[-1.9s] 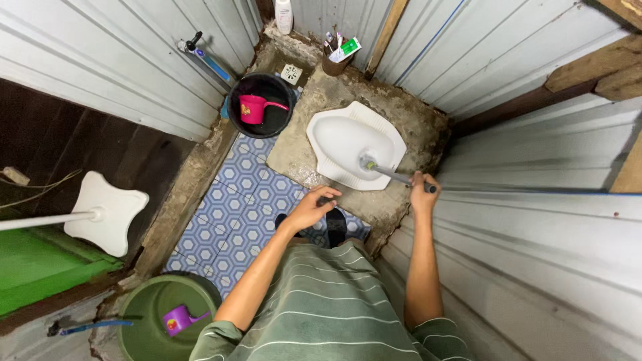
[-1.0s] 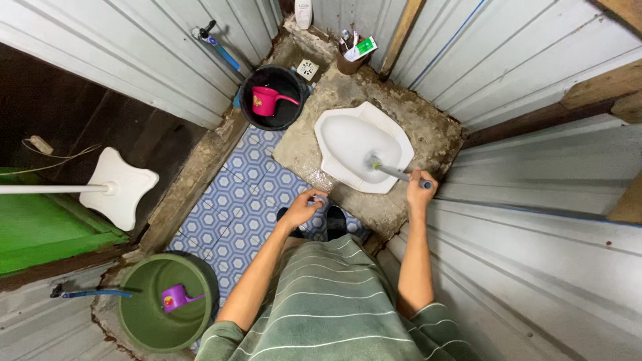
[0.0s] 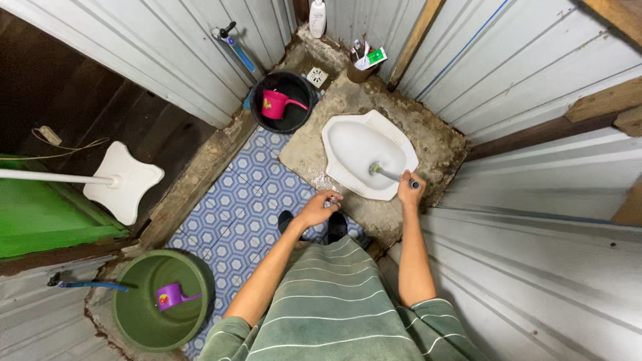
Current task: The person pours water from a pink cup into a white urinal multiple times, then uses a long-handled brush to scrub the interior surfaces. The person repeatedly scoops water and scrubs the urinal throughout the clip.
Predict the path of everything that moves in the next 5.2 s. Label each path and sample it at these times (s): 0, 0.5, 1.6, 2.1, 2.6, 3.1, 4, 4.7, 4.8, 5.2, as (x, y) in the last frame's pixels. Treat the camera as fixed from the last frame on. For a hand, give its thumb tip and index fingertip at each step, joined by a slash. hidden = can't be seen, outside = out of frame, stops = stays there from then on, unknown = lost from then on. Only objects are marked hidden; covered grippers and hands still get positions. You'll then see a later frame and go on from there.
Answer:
grey long-handled toilet brush: (392, 175) (393, 177) (395, 185) (397, 185) (394, 185) (395, 184) (393, 191) (366, 191) (364, 191) (360, 190)
left hand: (338, 206)/(341, 199) (341, 205)/(343, 197) (330, 203)/(333, 194) (332, 200)/(336, 191) (337, 202)/(340, 194) (343, 201)/(346, 193) (338, 203)/(341, 196) (315, 193)/(320, 186) (314, 190)/(319, 184) (304, 197)/(311, 189)
right hand: (407, 168)/(402, 176) (406, 172)/(400, 178) (408, 181)/(404, 183) (410, 181)/(406, 185) (405, 185)/(401, 192) (405, 183)/(401, 187) (405, 195)/(400, 196) (373, 199)/(370, 202) stops

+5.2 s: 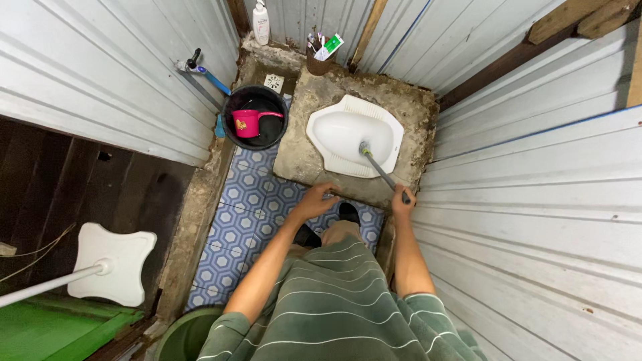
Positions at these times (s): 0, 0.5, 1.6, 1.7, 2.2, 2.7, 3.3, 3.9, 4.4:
grey long-handled toilet brush: (383, 173) (374, 171) (391, 177) (388, 175) (385, 166) (401, 163) (436, 152) (395, 143) (396, 152)
left hand: (338, 199)/(340, 190) (324, 202)/(326, 193) (324, 199)/(326, 190) (325, 200)/(327, 190) (336, 203)/(338, 194) (365, 198)/(366, 189) stops
right hand: (399, 178)/(394, 184) (385, 173)/(384, 180) (406, 178)/(407, 188) (403, 177)/(401, 188) (395, 170)/(392, 172) (408, 168)/(409, 170) (455, 141)/(452, 147) (409, 133)/(403, 137) (416, 150)/(410, 152)

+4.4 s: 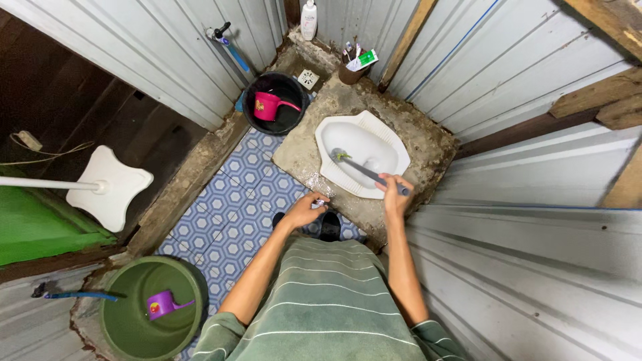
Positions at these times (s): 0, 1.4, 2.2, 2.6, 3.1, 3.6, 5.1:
grey long-handled toilet brush: (369, 172) (326, 152) (341, 144) (347, 145) (352, 156) (356, 172) (338, 174)
left hand: (325, 208)/(328, 201) (310, 174)/(315, 179) (341, 151)/(343, 152) (349, 147)/(353, 145) (353, 158)/(355, 154) (331, 184)/(334, 187) (285, 194)/(291, 193)
right hand: (388, 177)/(382, 177) (319, 177)/(326, 180) (363, 172)/(361, 167) (413, 177)/(411, 175) (364, 167)/(358, 186) (348, 202)/(349, 206) (341, 209)/(342, 209)

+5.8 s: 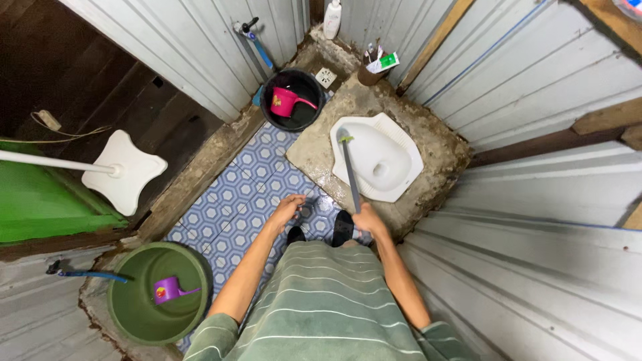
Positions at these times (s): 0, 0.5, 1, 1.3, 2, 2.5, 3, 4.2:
grey long-handled toilet brush: (352, 178) (357, 177) (353, 180) (360, 180) (363, 180) (362, 181) (358, 186) (353, 197)
left hand: (301, 200)/(306, 198) (301, 202)/(307, 200) (301, 200)/(306, 199) (302, 202)/(307, 200) (305, 202)/(310, 200) (308, 203)/(313, 200) (311, 201)/(316, 199) (287, 220)/(294, 218)
right hand: (357, 218)/(352, 209) (356, 213)/(357, 207) (356, 220)/(361, 207) (353, 219)/(365, 204) (360, 220)/(367, 212) (360, 222)/(368, 210) (361, 222)/(367, 208) (352, 231)/(362, 214)

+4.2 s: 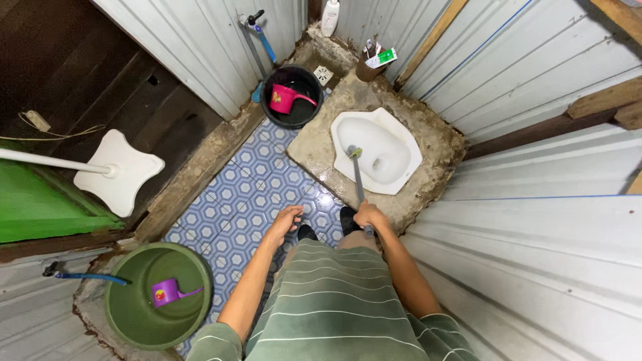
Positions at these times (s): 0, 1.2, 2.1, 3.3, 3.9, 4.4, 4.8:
grey long-handled toilet brush: (359, 187) (359, 164) (363, 169) (377, 159) (382, 156) (381, 169) (371, 164)
left hand: (297, 210)/(303, 208) (321, 194)/(324, 192) (303, 213)/(307, 210) (324, 193)/(326, 190) stops
right hand: (360, 219)/(368, 203) (362, 196)/(367, 188) (359, 208)/(371, 193) (372, 185)/(373, 174) (371, 170)/(377, 175) (362, 189)/(372, 192) (354, 189)/(362, 192)

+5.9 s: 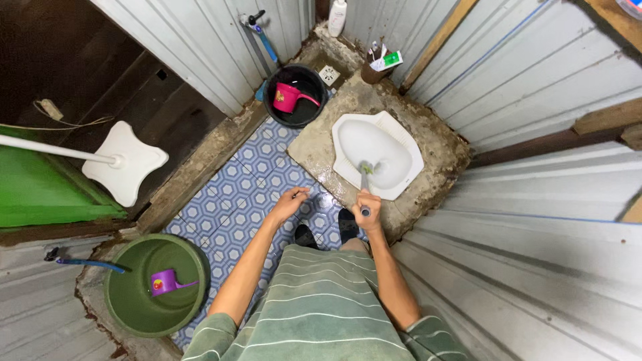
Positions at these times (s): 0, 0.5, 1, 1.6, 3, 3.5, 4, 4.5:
grey long-handled toilet brush: (365, 187) (371, 186) (372, 188) (369, 192) (363, 175) (364, 176) (363, 187) (379, 183)
left hand: (306, 196)/(310, 192) (313, 196)/(316, 192) (317, 204)/(319, 199) (316, 207)/(319, 203) (326, 189)/(327, 184) (321, 189)/(323, 184) (332, 196)/(335, 190) (340, 197)/(342, 192)
right hand: (357, 202)/(364, 208) (367, 207)/(374, 215) (356, 216)/(363, 224) (370, 219)/(374, 228) (355, 200)/(362, 206) (359, 198)/(366, 206) (357, 214)/(364, 222) (372, 205)/(379, 214)

